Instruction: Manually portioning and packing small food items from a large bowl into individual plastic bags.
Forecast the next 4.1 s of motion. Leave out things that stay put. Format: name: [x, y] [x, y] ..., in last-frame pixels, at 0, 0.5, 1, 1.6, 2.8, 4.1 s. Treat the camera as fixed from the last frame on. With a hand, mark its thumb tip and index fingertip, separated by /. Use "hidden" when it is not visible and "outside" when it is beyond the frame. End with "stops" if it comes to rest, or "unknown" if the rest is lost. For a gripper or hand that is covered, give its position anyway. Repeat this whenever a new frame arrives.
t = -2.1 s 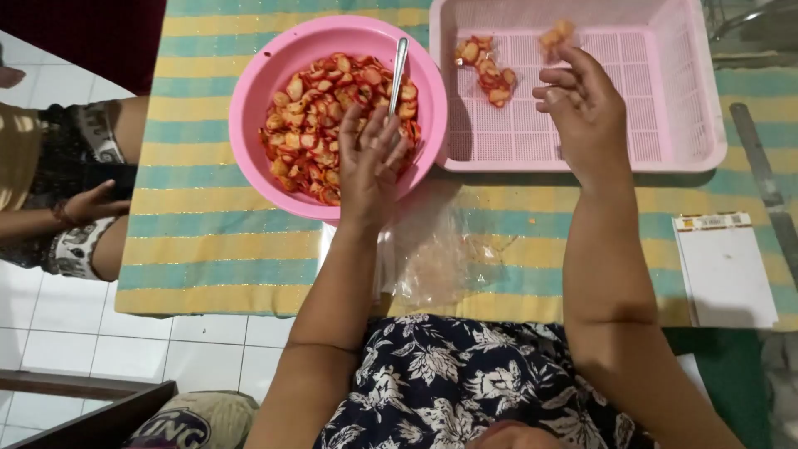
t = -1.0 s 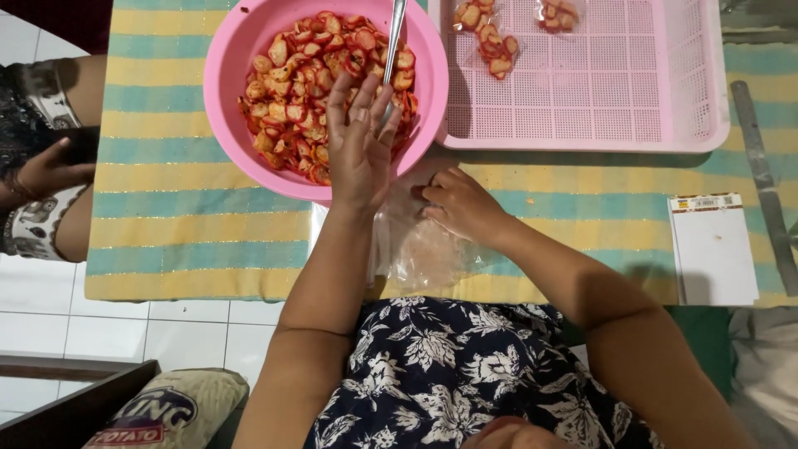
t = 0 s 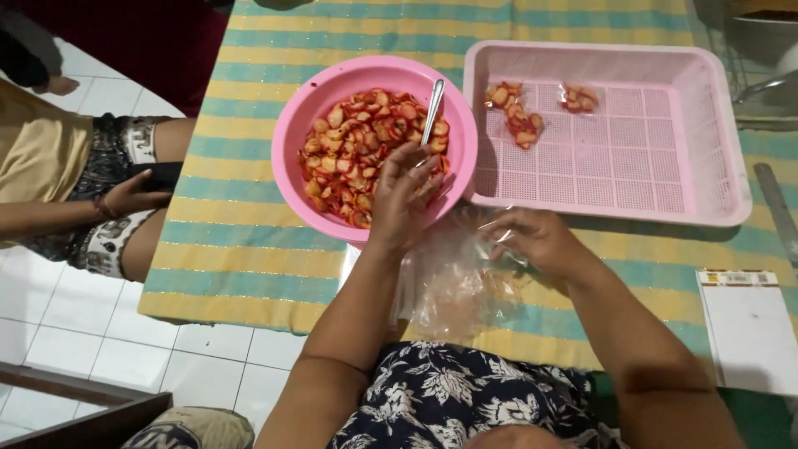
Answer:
small empty clear plastic bag: [496, 237] [494, 227] [504, 230] [546, 208] [641, 183] [564, 203]
left hand: [421, 170]/[415, 145] [448, 202]/[449, 176] [486, 279]/[485, 266] [481, 277]/[485, 257] [468, 259]/[465, 247] [484, 260]/[497, 245]
right hand: [497, 246]/[488, 237] [501, 223]/[488, 218] [504, 220]/[493, 222] [554, 212]/[540, 208] [635, 174]/[629, 176] [569, 210]/[558, 196]

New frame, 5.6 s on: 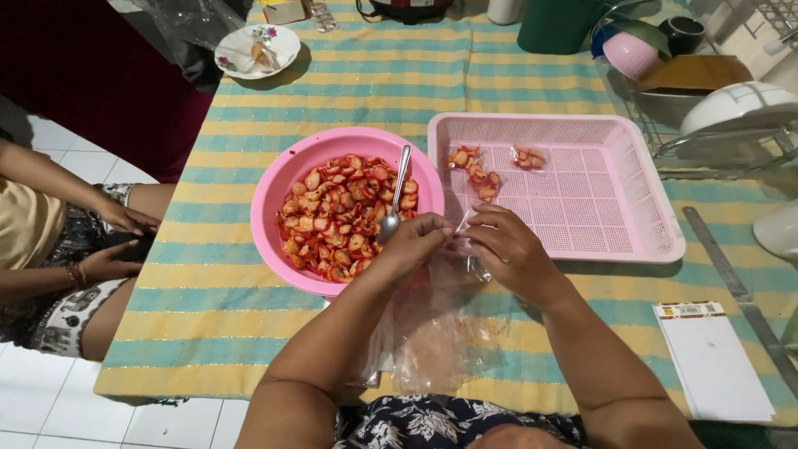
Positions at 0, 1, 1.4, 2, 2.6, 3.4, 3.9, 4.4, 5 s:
small empty clear plastic bag: [464, 247] [453, 233] [449, 239] [453, 239] [455, 241] [454, 238] [453, 233] [450, 272] [454, 273]
left hand: [452, 228]/[457, 227] [435, 215]/[436, 218] [432, 212]/[433, 216] [436, 213]/[439, 212] [440, 219]/[441, 219] [432, 217]/[432, 212] [439, 225]/[434, 230] [462, 260]/[454, 258] [464, 262]/[458, 259]
right hand: [469, 242]/[463, 235] [464, 244]/[462, 202] [466, 237]/[459, 221] [476, 228]/[470, 228] [474, 228]/[470, 227] [475, 226]/[470, 228] [474, 243]/[472, 213] [464, 249]/[465, 214] [470, 251]/[480, 244]

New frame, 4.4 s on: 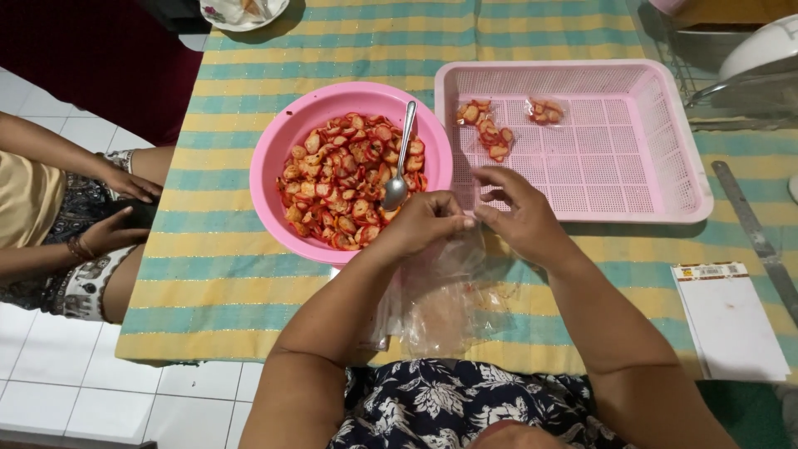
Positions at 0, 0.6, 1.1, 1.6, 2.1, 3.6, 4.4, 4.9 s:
small empty clear plastic bag: [459, 237] [463, 238] [480, 166] [453, 182] [425, 171] [442, 181] [462, 197] [455, 184]
left hand: [472, 224]/[463, 222] [473, 226]/[467, 222] [411, 153]/[429, 153] [398, 155]/[439, 154] [413, 162]/[410, 165] [429, 168]/[421, 165] [444, 173]/[440, 163] [438, 171]/[408, 133]
right hand: [474, 212]/[475, 174] [480, 214]/[491, 206] [547, 157]/[561, 159] [462, 219]/[469, 217] [446, 236]/[450, 208] [498, 210]/[467, 169] [493, 231]/[469, 172] [463, 233]/[462, 173]

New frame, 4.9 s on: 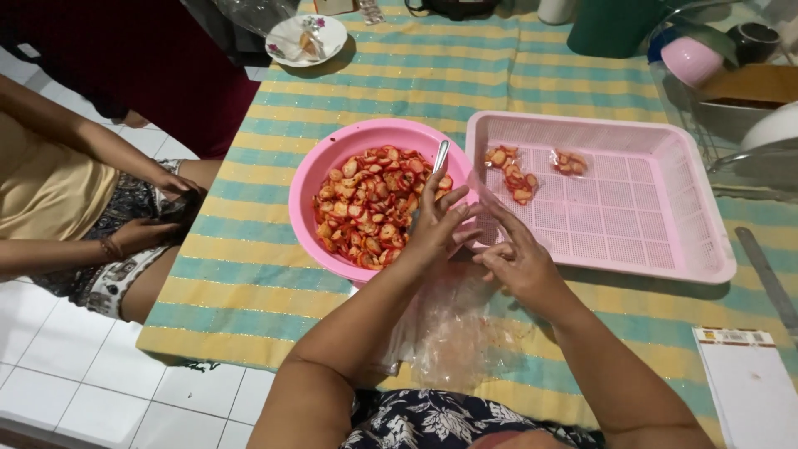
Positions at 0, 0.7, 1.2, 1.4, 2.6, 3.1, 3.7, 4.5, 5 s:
small empty clear plastic bag: [481, 218] [477, 237] [483, 245] [482, 245] [485, 247] [485, 248] [483, 245] [483, 242] [428, 194]
left hand: [467, 204]/[441, 168] [450, 199]/[455, 187] [453, 203]/[456, 192] [458, 204]/[461, 190] [462, 205]/[463, 193] [462, 205]/[463, 192] [463, 206]/[463, 191] [461, 206]/[466, 198] [388, 166]/[400, 166]
right hand: [485, 263]/[489, 208] [459, 273]/[458, 229] [462, 273]/[463, 225] [460, 275]/[460, 224] [462, 283]/[454, 238] [461, 284]/[454, 237] [462, 279]/[464, 221] [456, 274]/[465, 218] [480, 255]/[484, 213]

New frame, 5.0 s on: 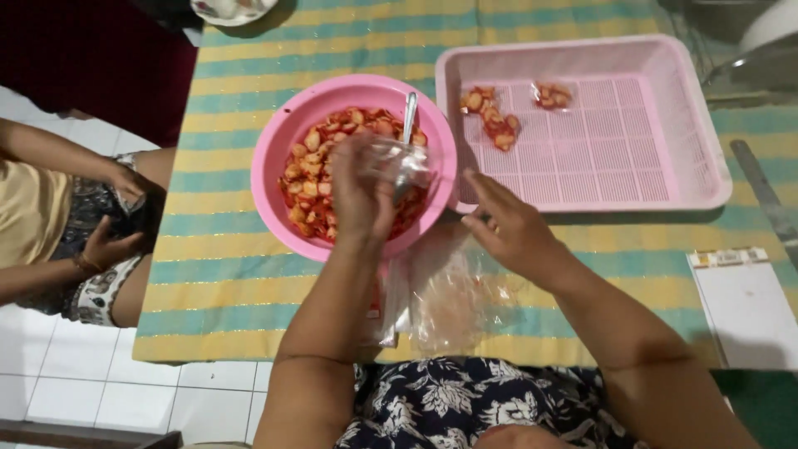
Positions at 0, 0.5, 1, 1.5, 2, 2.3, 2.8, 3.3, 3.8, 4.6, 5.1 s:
small empty clear plastic bag: [399, 162] [420, 168] [422, 169] [421, 169] [421, 171] [422, 170] [418, 166] [412, 162] [414, 161] [402, 158] [392, 153]
metal spoon: [408, 140] [408, 140] [408, 140] [408, 140] [408, 140] [408, 140] [408, 140] [408, 140] [417, 146] [432, 156] [421, 125]
left hand: [348, 137]/[362, 135] [367, 148]/[371, 147] [368, 148]/[373, 146] [369, 150]/[373, 146] [371, 150]/[375, 147] [372, 150]/[376, 146] [365, 150]/[370, 150] [362, 145]/[367, 147] [364, 143]/[368, 147] [358, 144]/[364, 147] [351, 149]/[355, 145]
right hand: [465, 221]/[463, 176] [450, 235]/[439, 204] [448, 238]/[436, 208] [446, 239]/[435, 209] [447, 240]/[435, 213] [447, 238]/[434, 211] [450, 215]/[441, 190] [411, 156]/[406, 118] [404, 125]/[411, 120] [461, 156]/[469, 147] [485, 116]/[464, 120]

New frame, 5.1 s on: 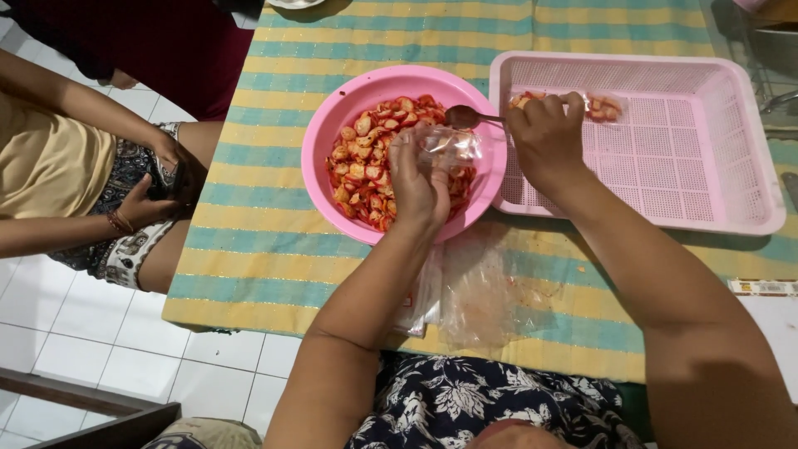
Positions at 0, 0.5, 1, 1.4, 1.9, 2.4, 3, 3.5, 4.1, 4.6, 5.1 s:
metal spoon: [489, 118] [491, 144] [497, 155] [496, 158] [499, 162] [501, 169] [488, 169] [475, 186] [479, 190] [487, 181] [486, 182]
right hand: [540, 120]/[519, 122] [516, 151]/[514, 146] [510, 156]/[522, 166] [516, 157]/[520, 167] [520, 165]/[529, 176] [520, 166]/[524, 181] [501, 176]/[502, 167] [501, 190]/[498, 182] [496, 196]/[495, 159] [508, 164]/[501, 166] [510, 165]/[502, 170]

